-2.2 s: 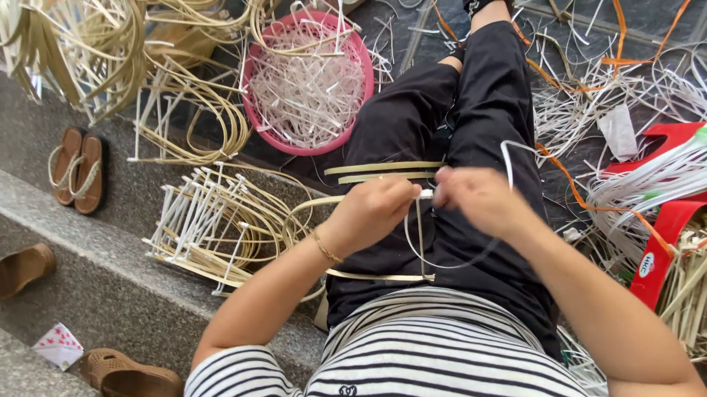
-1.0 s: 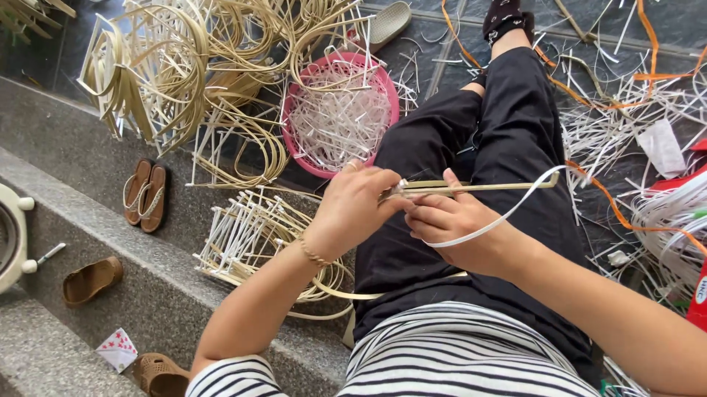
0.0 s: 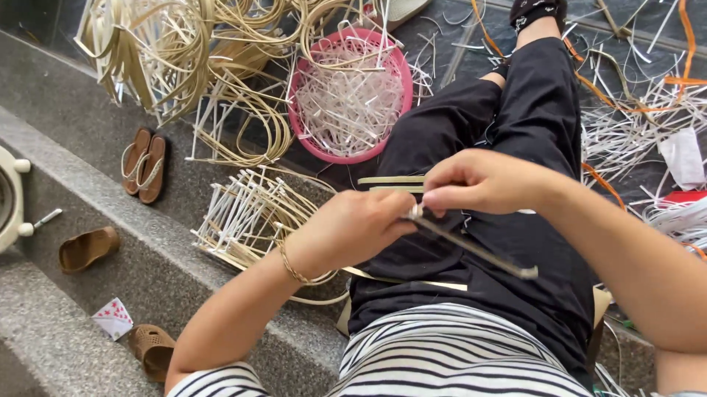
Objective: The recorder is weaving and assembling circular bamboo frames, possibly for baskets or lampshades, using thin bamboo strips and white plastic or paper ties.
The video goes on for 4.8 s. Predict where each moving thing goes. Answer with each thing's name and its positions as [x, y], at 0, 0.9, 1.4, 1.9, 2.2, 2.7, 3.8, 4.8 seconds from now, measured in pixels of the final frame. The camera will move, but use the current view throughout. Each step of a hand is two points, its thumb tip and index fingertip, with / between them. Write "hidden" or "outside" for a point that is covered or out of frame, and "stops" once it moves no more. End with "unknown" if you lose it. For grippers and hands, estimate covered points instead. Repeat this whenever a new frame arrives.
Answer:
bamboo loop frame with crossbar: [403, 243] [412, 228] [406, 222] [415, 223] [408, 228] [410, 219] [408, 223] [424, 230]
long white plastic strip: [486, 205] [495, 258] [453, 247] [443, 268] [476, 182] [447, 259] [487, 250] [454, 265]
left hand: [410, 226]/[404, 213] [423, 219]/[419, 204] [424, 207]/[413, 198] [428, 204]/[415, 199] [424, 222]/[428, 217] [427, 200]/[421, 198] [419, 201]/[404, 194] [448, 224]/[436, 218]
right hand: [433, 205]/[435, 215] [424, 221]/[409, 228] [464, 238]/[458, 253] [448, 273]/[435, 278] [486, 174]/[479, 161] [455, 261]/[445, 266] [528, 236]/[513, 224] [468, 281]/[447, 280]

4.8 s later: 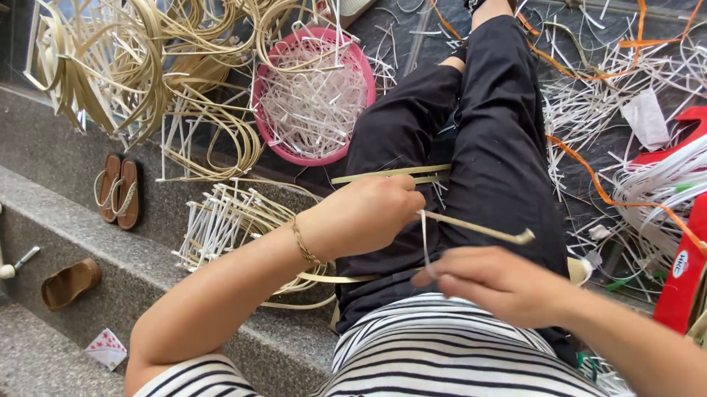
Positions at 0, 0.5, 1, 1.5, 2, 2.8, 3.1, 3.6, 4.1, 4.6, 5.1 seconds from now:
bamboo loop frame with crossbar: [392, 232] [398, 241] [399, 242] [392, 243] [383, 242] [384, 244] [395, 285] [386, 245] [381, 234] [374, 234] [375, 234]
long white plastic strip: [429, 262] [427, 263] [490, 247] [514, 233] [438, 187] [469, 248] [494, 273] [443, 201] [456, 226] [435, 256] [431, 258]
left hand: [415, 222]/[403, 218] [423, 227]/[410, 226] [410, 223]/[405, 223] [420, 238]/[410, 232] [408, 237]/[399, 236] [412, 244]/[400, 239] [421, 280]/[408, 274] [418, 245]/[404, 246] [418, 237]/[402, 238] [416, 226]/[405, 230] [415, 230]/[408, 227]
right hand: [442, 278]/[424, 277] [432, 274]/[417, 271] [423, 254]/[406, 254] [433, 227]/[425, 236] [440, 200]/[437, 210] [428, 250]/[416, 251] [442, 251]/[450, 268] [448, 215]/[440, 226] [457, 238]/[452, 244] [449, 268]/[438, 266] [440, 271]/[429, 277]

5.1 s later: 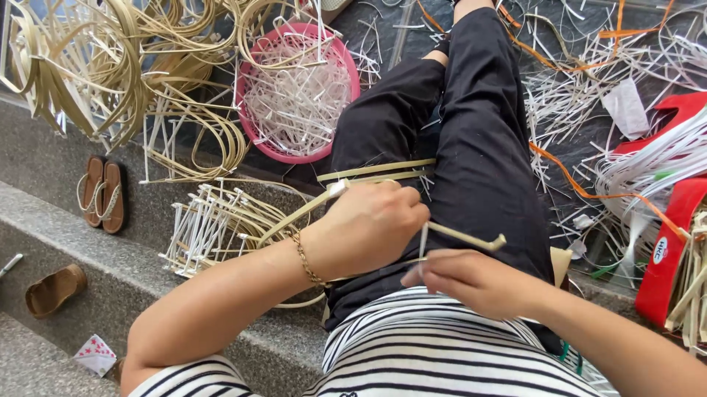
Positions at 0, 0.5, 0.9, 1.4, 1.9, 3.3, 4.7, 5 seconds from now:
bamboo loop frame with crossbar: [365, 232] [364, 240] [362, 239] [358, 234] [352, 233] [352, 236] [341, 229] [346, 229]
long white plastic strip: [422, 254] [441, 245] [433, 242] [442, 202] [445, 231] [423, 251] [440, 218] [476, 249]
left hand: [405, 227]/[398, 223] [417, 239]/[407, 238] [416, 240]/[407, 238] [415, 240]/[411, 236] [410, 239]/[401, 235] [418, 241]/[406, 239] [419, 241]/[406, 238] [425, 249]/[415, 244]
right hand: [431, 267]/[420, 273] [429, 243]/[422, 247] [423, 253]/[411, 260] [441, 219]/[440, 227] [456, 238]/[449, 248] [426, 270]/[410, 275] [441, 234]/[438, 246] [437, 234]/[431, 243]

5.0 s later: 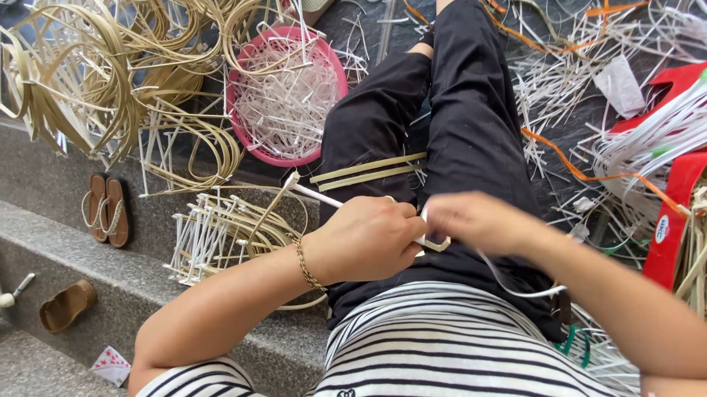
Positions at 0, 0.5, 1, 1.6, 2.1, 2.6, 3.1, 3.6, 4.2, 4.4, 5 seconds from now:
bamboo loop frame with crossbar: [337, 232] [331, 230] [332, 227] [333, 228] [295, 206] [330, 232] [333, 233] [342, 245] stops
long white plastic strip: [470, 243] [432, 214] [425, 241] [436, 204] [291, 118] [330, 126] [314, 148] [302, 163] [410, 104] [387, 128] [396, 268]
left hand: [416, 246]/[407, 242] [416, 238]/[401, 236] [418, 230]/[402, 228] [417, 233]/[415, 229] [334, 136]/[334, 126] [372, 209]/[381, 198] [375, 210]/[388, 197] [378, 228]/[381, 219] [405, 213]/[393, 209] [408, 226]/[395, 219] [384, 214]/[388, 201]
right hand: [430, 230]/[425, 240] [440, 220]/[441, 232] [437, 247]/[430, 257] [434, 218]/[430, 214] [418, 259]/[434, 257] [398, 217]/[385, 195] [400, 221]/[386, 196] [399, 227]/[390, 218] [401, 180]/[396, 182] [397, 182]/[403, 189] [401, 254]/[385, 234]

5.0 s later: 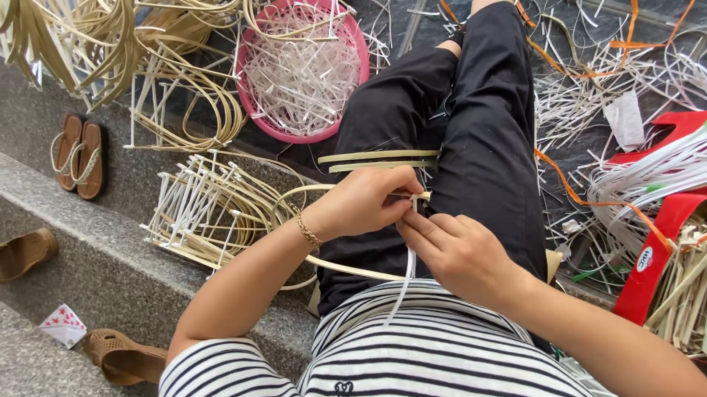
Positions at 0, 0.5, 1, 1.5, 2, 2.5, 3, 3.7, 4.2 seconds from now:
long white plastic strip: [411, 259] [461, 133] [450, 256] [444, 155] [445, 245] [460, 175] [442, 211] [446, 197] [419, 194]
left hand: [407, 203]/[413, 190] [425, 206]/[435, 201] [437, 212]/[430, 197] [444, 219]/[430, 217] [434, 211]/[427, 197] [433, 216]/[430, 211] [432, 213]/[426, 206] [428, 219]/[426, 207] [408, 196]/[420, 186]
right hand: [418, 246]/[405, 223] [443, 164]/[428, 184] [453, 241]/[443, 225] [444, 182]/[439, 196] [451, 238]/[438, 224] [472, 161]/[445, 158] [445, 205]/[453, 181] [447, 186]/[444, 185] [422, 203]/[415, 189]

